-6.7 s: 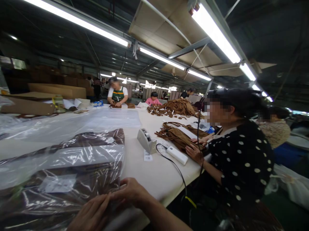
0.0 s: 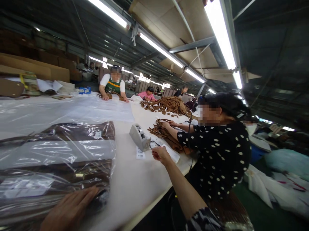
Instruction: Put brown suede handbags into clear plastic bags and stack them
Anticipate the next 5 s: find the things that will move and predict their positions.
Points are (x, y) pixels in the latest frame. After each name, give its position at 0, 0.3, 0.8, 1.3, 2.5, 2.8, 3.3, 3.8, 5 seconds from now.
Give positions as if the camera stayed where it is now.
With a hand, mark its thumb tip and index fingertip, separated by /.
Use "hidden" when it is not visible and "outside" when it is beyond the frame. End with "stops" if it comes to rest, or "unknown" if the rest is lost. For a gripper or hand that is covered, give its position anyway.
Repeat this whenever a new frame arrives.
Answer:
brown suede handbag in clear plastic bag: hidden (16, 185) (27, 187) (33, 181) (11, 190) (14, 187) (11, 185) (13, 194) (36, 171)
piece of clear tape: (150, 147) (122, 177) (105, 185) (108, 190) (106, 187) (108, 174) hidden hidden hidden
right hand: (150, 145)/(152, 149) (124, 174)/(128, 171) (103, 185)/(116, 174) (106, 186)/(115, 188) (102, 197)/(117, 182) (109, 180)/(112, 173) (91, 192)/(93, 190) outside (98, 172)/(94, 179)

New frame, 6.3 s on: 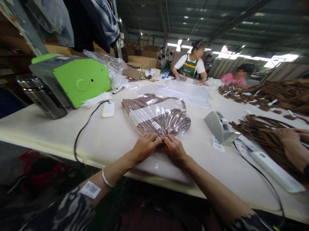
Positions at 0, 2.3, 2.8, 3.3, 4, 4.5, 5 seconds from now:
brown suede handbag in clear plastic bag: (155, 116) (161, 114) hidden hidden (154, 115) stops
piece of clear tape: hidden hidden hidden hidden (226, 125) (238, 138) (209, 140)
right hand: (163, 141)/(161, 143) (157, 142)/(161, 139) unknown

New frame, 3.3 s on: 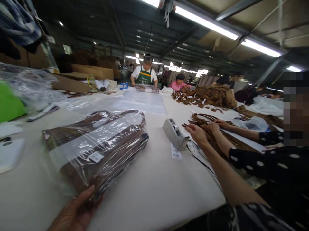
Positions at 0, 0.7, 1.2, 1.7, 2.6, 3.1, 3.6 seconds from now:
brown suede handbag in clear plastic bag: hidden (94, 148) (95, 148) (89, 152) (78, 158) (76, 160) (83, 158)
piece of clear tape: hidden (179, 132) (189, 144) (165, 157) (98, 202) (91, 208) (98, 192)
right hand: (186, 128)/(185, 127) (180, 132)/(182, 134) (188, 141)/(191, 144) (166, 155)/(167, 158) (95, 203)/(106, 201) (87, 215)/(96, 201) (94, 197)/(100, 187)

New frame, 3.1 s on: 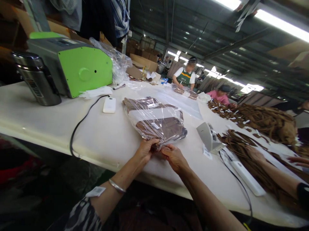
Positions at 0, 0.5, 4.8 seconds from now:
brown suede handbag in clear plastic bag: (154, 120) (157, 121) (166, 107)
left hand: (159, 140)/(157, 139) (159, 140)/(157, 139) (144, 88)/(143, 89)
right hand: (160, 150)/(161, 147) (160, 144)/(161, 142) (179, 106)/(181, 104)

